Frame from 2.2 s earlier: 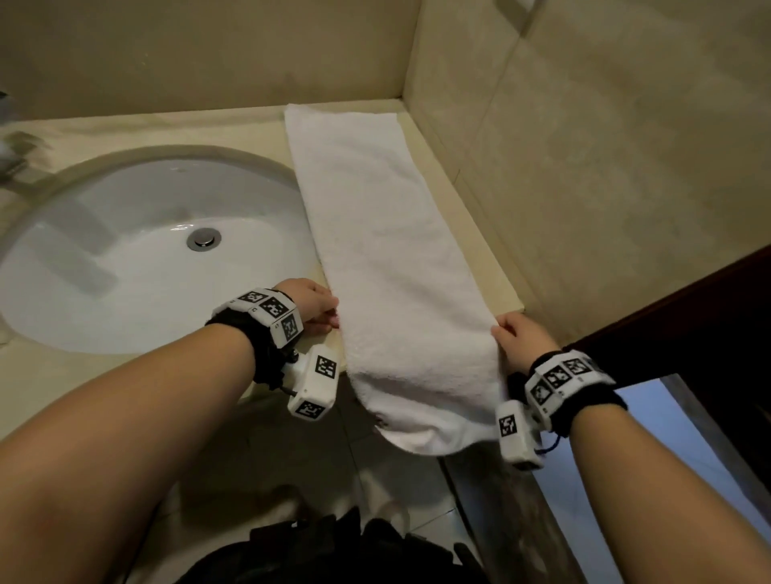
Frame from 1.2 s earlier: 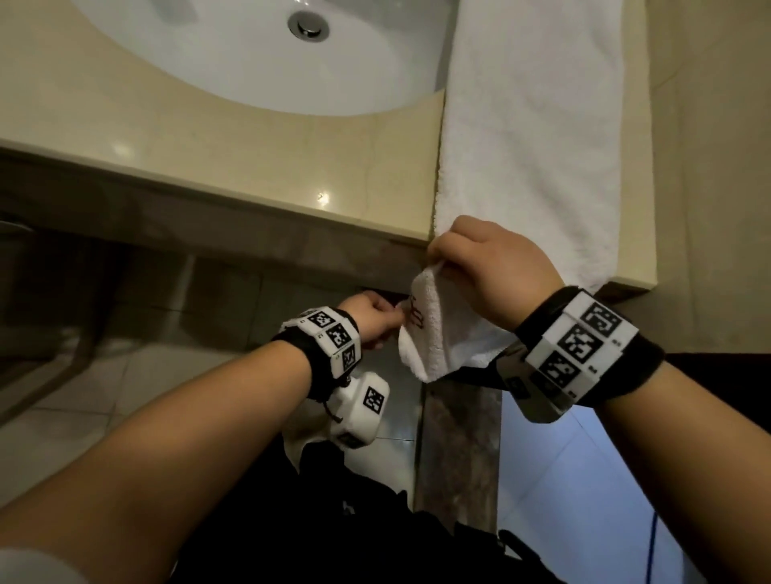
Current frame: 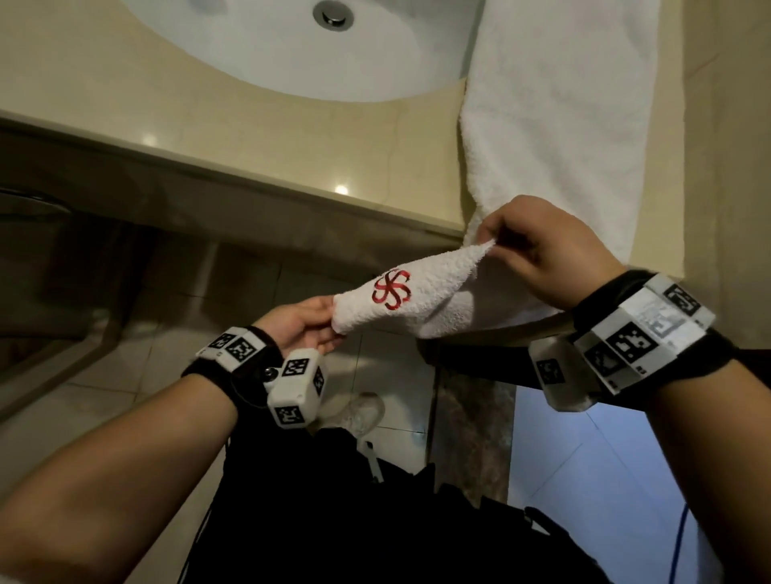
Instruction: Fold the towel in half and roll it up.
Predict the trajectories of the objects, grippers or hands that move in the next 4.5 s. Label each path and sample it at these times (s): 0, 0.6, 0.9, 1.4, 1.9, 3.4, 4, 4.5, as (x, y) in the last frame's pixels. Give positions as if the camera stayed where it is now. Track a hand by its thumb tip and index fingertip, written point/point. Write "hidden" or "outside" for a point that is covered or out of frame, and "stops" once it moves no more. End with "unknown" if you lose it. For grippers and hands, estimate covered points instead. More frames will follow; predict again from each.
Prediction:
white towel with red logo: (558, 114) (556, 121) (546, 146) (547, 153) (577, 112) (586, 43) (566, 43) (568, 29)
left hand: (333, 317)/(347, 305) (422, 297)/(413, 267) (409, 327)/(411, 291) (415, 312)/(403, 304) (493, 93)/(484, 99) outside outside outside
right hand: (488, 248)/(479, 242) (622, 250)/(642, 247) (565, 305)/(565, 294) (583, 305)/(570, 305) (681, 107)/(671, 112) outside outside outside

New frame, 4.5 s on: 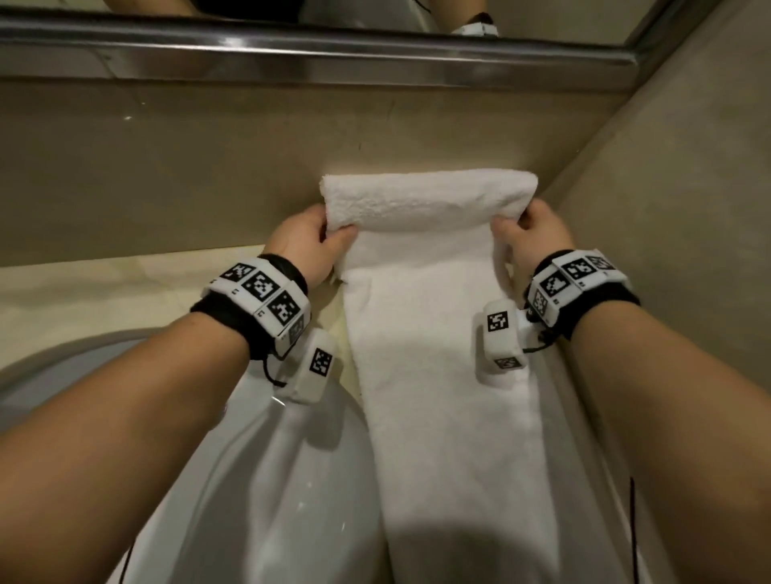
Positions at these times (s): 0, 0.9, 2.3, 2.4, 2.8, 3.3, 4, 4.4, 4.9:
white towel with red logo: (449, 397) (492, 534) outside outside outside (459, 542) (448, 514) (441, 506) (444, 530)
left hand: (352, 221)/(341, 212) outside outside outside outside outside outside outside outside
right hand: (497, 211)/(501, 206) outside outside outside outside outside outside outside outside

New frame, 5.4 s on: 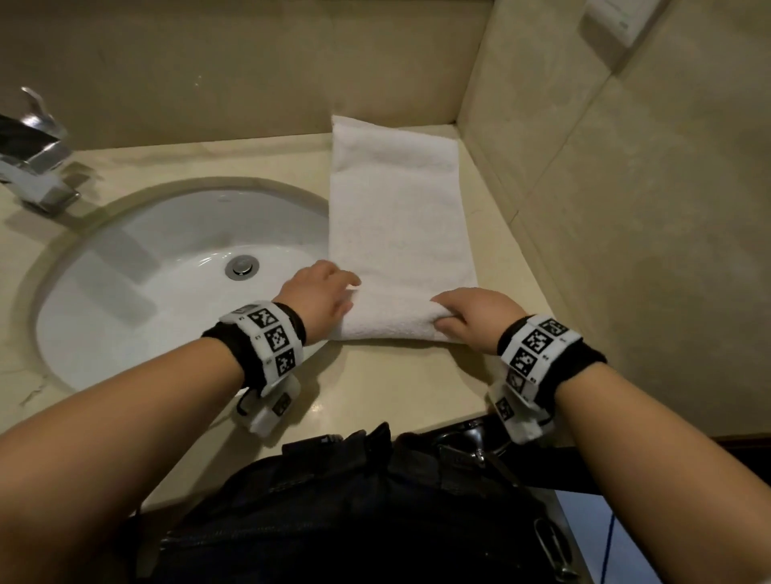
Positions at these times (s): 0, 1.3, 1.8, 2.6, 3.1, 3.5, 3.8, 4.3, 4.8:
white towel with red logo: (398, 247) (409, 270) (415, 288) (403, 279) (412, 296) (429, 298) (434, 302) (432, 285) (419, 302)
left hand: (353, 297)/(356, 278) (381, 317)/(376, 287) (385, 343)/(381, 285) (385, 292)/(379, 275) (388, 311)/(388, 286) (389, 326)/(406, 258) (407, 319)/(414, 284) (381, 304)/(401, 243) (376, 322)/(369, 274)
right hand: (436, 317)/(431, 302) (430, 310)/(433, 298) (430, 308)/(433, 309) (438, 310)/(448, 270) (455, 273)/(461, 270) (469, 293)/(471, 296) (470, 320)/(477, 266) (494, 321)/(479, 260) (477, 332)/(466, 276)

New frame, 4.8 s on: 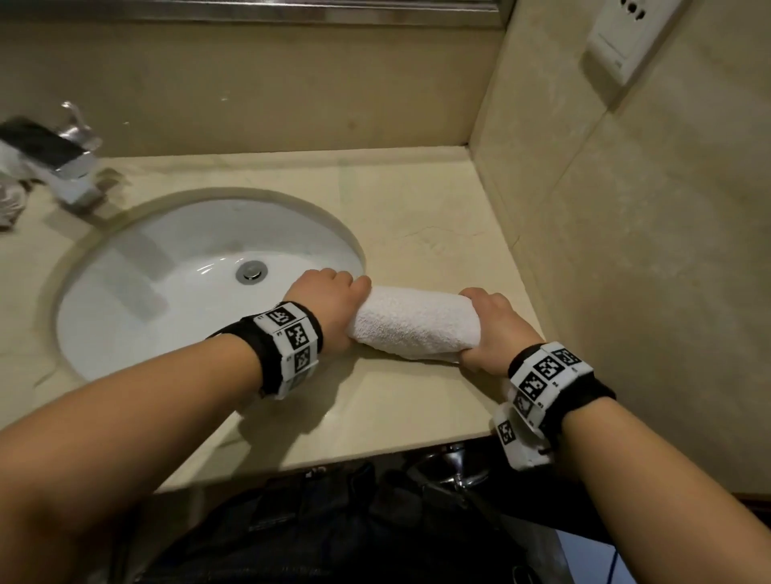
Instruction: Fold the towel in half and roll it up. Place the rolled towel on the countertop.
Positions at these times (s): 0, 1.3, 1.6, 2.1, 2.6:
white towel with red logo: (407, 321) outside outside outside outside
left hand: (362, 338)/(361, 290) outside outside outside outside
right hand: (463, 355)/(458, 298) outside outside outside/(27, 160) outside

